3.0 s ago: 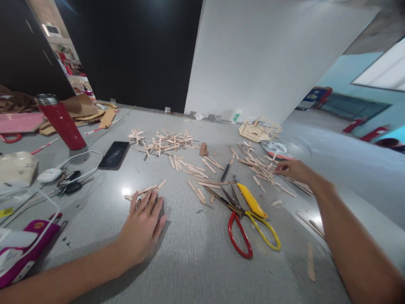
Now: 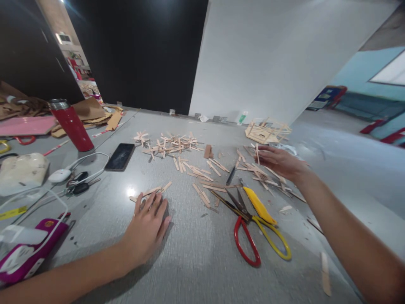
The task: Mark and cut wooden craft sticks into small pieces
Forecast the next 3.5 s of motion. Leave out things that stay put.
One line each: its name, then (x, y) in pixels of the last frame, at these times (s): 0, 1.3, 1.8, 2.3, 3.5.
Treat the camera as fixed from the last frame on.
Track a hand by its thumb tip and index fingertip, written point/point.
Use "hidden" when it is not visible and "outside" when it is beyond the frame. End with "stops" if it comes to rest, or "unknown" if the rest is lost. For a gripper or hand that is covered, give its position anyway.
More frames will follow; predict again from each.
small bunch of craft sticks: hidden (304, 187) (304, 188) (304, 190) (197, 258)
left hand: (167, 215)/(168, 204) (167, 214)/(168, 202) (166, 213)/(168, 202) (166, 212)/(169, 202) (180, 239)/(191, 229)
right hand: (256, 150)/(252, 149) (300, 187)/(299, 184) unknown

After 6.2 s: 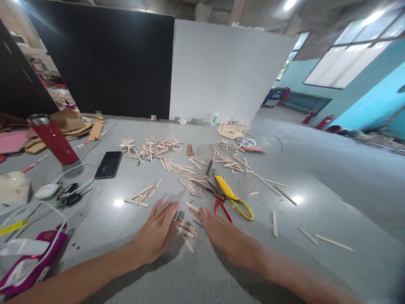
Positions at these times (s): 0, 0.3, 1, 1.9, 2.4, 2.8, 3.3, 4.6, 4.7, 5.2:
red-handled scissors: (219, 201) (219, 201) (219, 201) (219, 201) (219, 201) (219, 204) (231, 202) (232, 198) (233, 198) (229, 201)
thin metal blade tool: hidden hidden hidden (199, 181) (199, 181) (199, 181) (209, 188) stops
small bunch of craft sticks: (186, 233) (186, 235) (186, 235) (186, 235) (184, 231) (183, 231) (179, 223) (170, 215) stops
handful of long craft sticks: (192, 221) (191, 225) (191, 225) (191, 225) (185, 220) (179, 218) (175, 212) (170, 206) stops
few long craft sticks: (277, 189) (277, 189) hidden (194, 227) (183, 209) (174, 203) (169, 198) stops
left hand: (172, 221)/(183, 203) (171, 223)/(183, 210) (172, 222)/(181, 212) (169, 222)/(181, 215) (173, 222)/(181, 219) (172, 223)/(183, 219) (171, 216)/(176, 211) (151, 208)/(160, 200) (153, 207)/(159, 206) (149, 206)/(160, 200)
right hand: (208, 236)/(191, 220) (222, 187)/(219, 189) unknown

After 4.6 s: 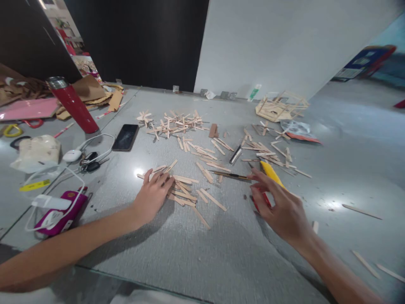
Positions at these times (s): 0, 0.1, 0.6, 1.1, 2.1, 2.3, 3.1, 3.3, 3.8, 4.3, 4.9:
black pen: (235, 154) (235, 154) (235, 154) (235, 154) (235, 154) (235, 154) (228, 151) (228, 154) (248, 159) (219, 188) (216, 187)
thin metal blade tool: (230, 176) (230, 175) (230, 175) (232, 176) (250, 177) (257, 169) (240, 171) stops
wooden craft stick: (201, 217) (201, 217) (201, 217) (201, 217) (188, 199) (190, 201) (188, 204) (194, 207) (195, 198) (186, 200) (191, 198)
left hand: (162, 187)/(173, 180) (164, 187)/(171, 186) (160, 185)/(173, 180) (162, 184)/(176, 177) (181, 202)/(185, 192) (181, 203)/(185, 195) (183, 226)/(193, 218) (181, 220)/(188, 210) (179, 221)/(187, 213) (179, 222)/(188, 215) (188, 225)/(194, 209)
right hand: (254, 187)/(249, 167) (250, 189)/(242, 171) (244, 192)/(235, 181) (267, 180)/(261, 171) (256, 179)/(249, 175) (277, 171)/(270, 169) (243, 154)/(231, 150) (238, 151)/(234, 155) (242, 155)/(240, 159) (194, 187)/(198, 193) (191, 188)/(203, 196)

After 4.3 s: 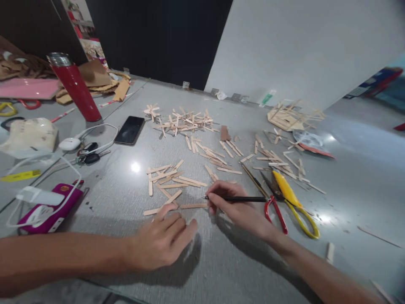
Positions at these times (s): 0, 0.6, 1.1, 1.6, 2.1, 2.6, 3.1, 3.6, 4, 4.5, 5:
black pen: (239, 199) (235, 197) (238, 200) (220, 223) (203, 225) (199, 255) (244, 195) (234, 190) (231, 197) (227, 200) (228, 197)
wooden craft stick: (193, 206) (198, 204) (199, 201) (200, 201) (196, 202) (207, 200) (203, 203) (198, 201) stops
left hand: (185, 231)/(196, 224) (193, 234)/(200, 217) (193, 230)/(194, 212) (192, 229)/(195, 219) (191, 230)/(195, 223) (191, 231)/(192, 228) (192, 233)/(198, 222) (189, 229)/(196, 215) (190, 228)/(195, 214) (188, 226)/(194, 213) (194, 236)/(196, 213)
right hand: (204, 193)/(207, 200) (200, 193)/(212, 203) (199, 196)/(207, 202) (202, 210)/(197, 221) (199, 205)/(180, 193) (192, 223)/(175, 221) (211, 186)/(212, 194) (199, 189)/(209, 199) (196, 196)/(210, 207) (195, 194)/(210, 210) (197, 193)/(209, 209)

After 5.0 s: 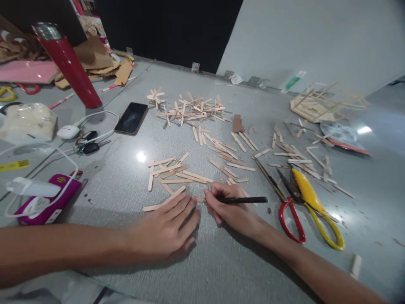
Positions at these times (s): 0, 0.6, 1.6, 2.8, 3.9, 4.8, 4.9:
black pen: (239, 200) (240, 201) (257, 192) (240, 202) (273, 187) (244, 202) (244, 201)
left hand: (197, 236)/(200, 211) (197, 232)/(199, 211) (196, 233)/(199, 211) (188, 229)/(195, 221) (189, 230)/(193, 213) (189, 231)/(193, 220) (190, 232)/(194, 218)
right hand: (202, 190)/(215, 209) (202, 190)/(216, 209) (210, 180)/(225, 202) (202, 192)/(218, 210) (219, 174)/(236, 196) (205, 192)/(218, 207) (205, 191)/(218, 207)

